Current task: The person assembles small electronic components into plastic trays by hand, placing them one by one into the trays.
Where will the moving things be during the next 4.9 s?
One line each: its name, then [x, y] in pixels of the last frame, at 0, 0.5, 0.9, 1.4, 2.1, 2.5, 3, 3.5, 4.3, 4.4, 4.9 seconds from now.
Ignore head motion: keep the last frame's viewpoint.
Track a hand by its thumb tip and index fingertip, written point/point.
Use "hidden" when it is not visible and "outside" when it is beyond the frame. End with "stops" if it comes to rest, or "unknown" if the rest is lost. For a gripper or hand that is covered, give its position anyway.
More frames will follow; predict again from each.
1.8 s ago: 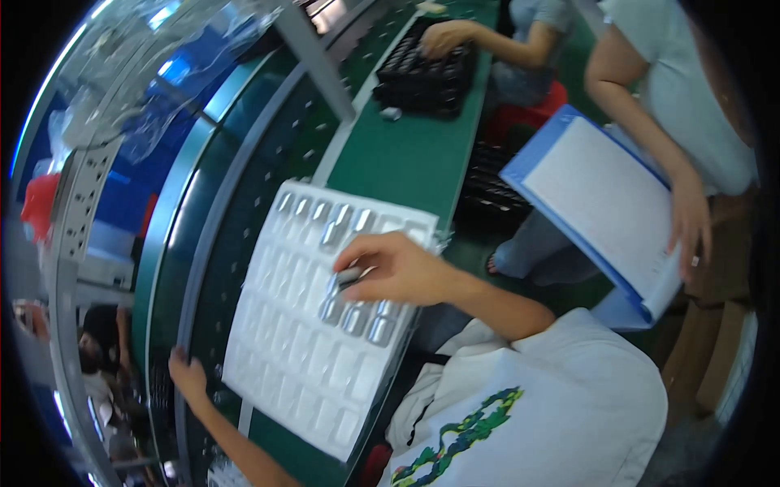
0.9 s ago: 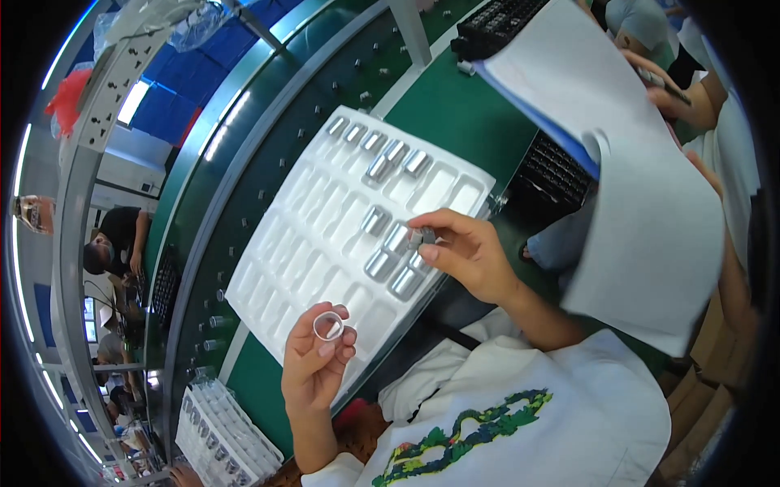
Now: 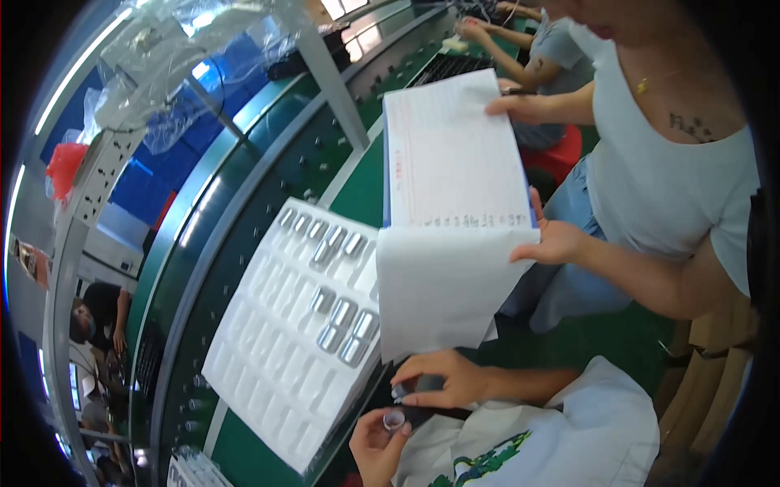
silver cylindrical metal housing: [394, 420] [386, 415] [381, 424] [361, 476] [290, 484] [297, 473] [357, 460] [374, 453] [345, 450] [344, 450] [340, 463]
small gray electronic insert with pins: [401, 390] [398, 400] [401, 412] [390, 458] hidden hidden [367, 453] [386, 446] [363, 442] [365, 443] [367, 453]
left hand: [405, 426]/[386, 408] [403, 418]/[384, 403] [409, 422]/[392, 405] [390, 458]/[362, 450] [332, 472]/[304, 463] [331, 463]/[305, 456] [377, 464]/[367, 443] [392, 458]/[387, 436] [379, 446]/[359, 432] [379, 448]/[359, 434] [379, 459]/[352, 444]
right hand: [410, 405]/[397, 387] [411, 407]/[396, 388] [417, 418]/[399, 407] [390, 463]/[365, 452] [328, 477]/[311, 461] [322, 472]/[319, 449] [419, 339]/[417, 298] [501, 274]/[486, 247] [371, 450]/[362, 432] [374, 451]/[362, 435] [378, 458]/[354, 443]

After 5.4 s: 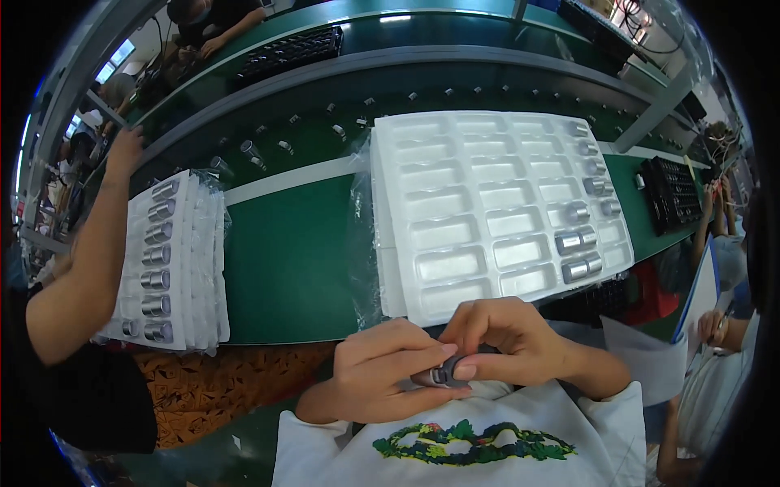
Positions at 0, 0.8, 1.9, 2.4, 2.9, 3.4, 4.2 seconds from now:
silver cylindrical metal housing: [436, 375] [362, 234] [293, 153] hidden hidden hidden hidden
small gray electronic insert with pins: [453, 371] [376, 222] [296, 150] hidden hidden hidden hidden
silver cylindrical metal housing: [575, 212] [575, 212] [575, 212] [575, 212] [556, 204] [530, 194] [526, 214]
small gray electronic insert with pins: hidden hidden [316, 138] [449, 10] [590, 128] [568, 163] [554, 184]
left hand: [457, 387]/[454, 345] [383, 243]/[361, 212] [301, 151]/[286, 151] [358, 155]/[349, 128] [574, 231]/[571, 213] [539, 207]/[529, 179] [532, 230]/[527, 193]
right hand: [459, 374]/[462, 355] [386, 237]/[400, 208] [315, 151]/[315, 136] [449, 12]/[424, 6] [600, 125]/[579, 115] [578, 184]/[554, 151] [566, 211]/[547, 154]

